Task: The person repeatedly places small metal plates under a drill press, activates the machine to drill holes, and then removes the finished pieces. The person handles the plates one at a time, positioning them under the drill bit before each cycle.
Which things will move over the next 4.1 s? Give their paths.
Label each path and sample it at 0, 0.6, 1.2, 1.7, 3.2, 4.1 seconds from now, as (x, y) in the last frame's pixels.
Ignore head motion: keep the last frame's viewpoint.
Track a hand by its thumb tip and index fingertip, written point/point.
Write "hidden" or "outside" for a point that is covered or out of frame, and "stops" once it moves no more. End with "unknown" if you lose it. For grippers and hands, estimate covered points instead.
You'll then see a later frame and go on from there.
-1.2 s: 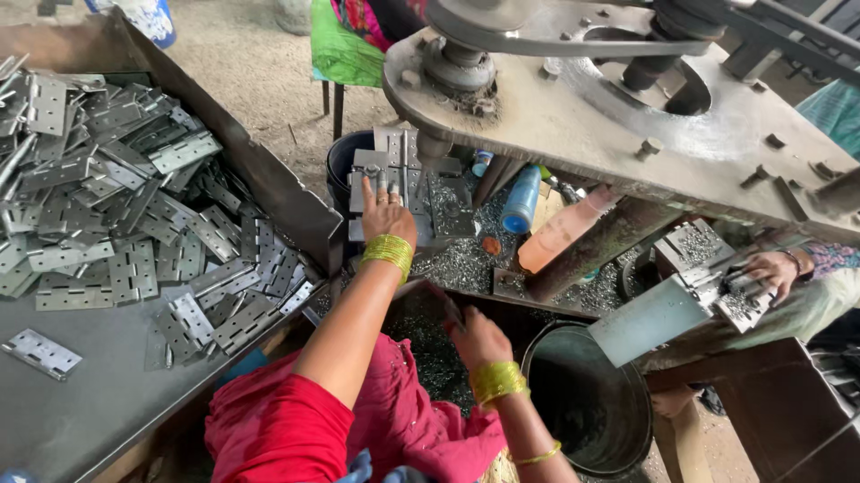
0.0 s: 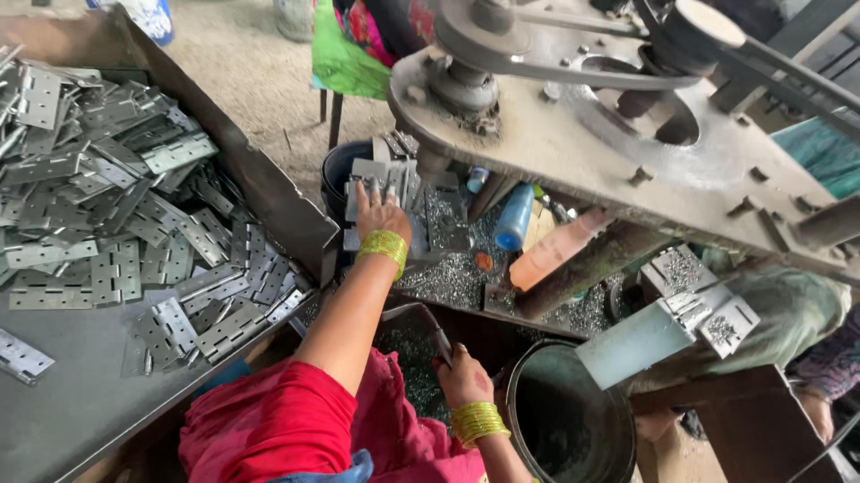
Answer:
metal hinge plate: (392, 188) (393, 211) (394, 239) (392, 215) (393, 197) (397, 190)
metal lever handle: (441, 342) (438, 302) (436, 303) (442, 319) (441, 341) (446, 328)
left hand: (397, 224)/(393, 211) (408, 247)/(410, 231) (406, 261)/(399, 235) (412, 238)/(393, 219) (394, 230)/(388, 217) (341, 350)/(343, 318)
right hand: (439, 359)/(453, 349) (453, 304)/(457, 296) (450, 308)/(454, 299) (436, 331)/(454, 317) (438, 356)/(453, 350) (445, 347)/(461, 341)

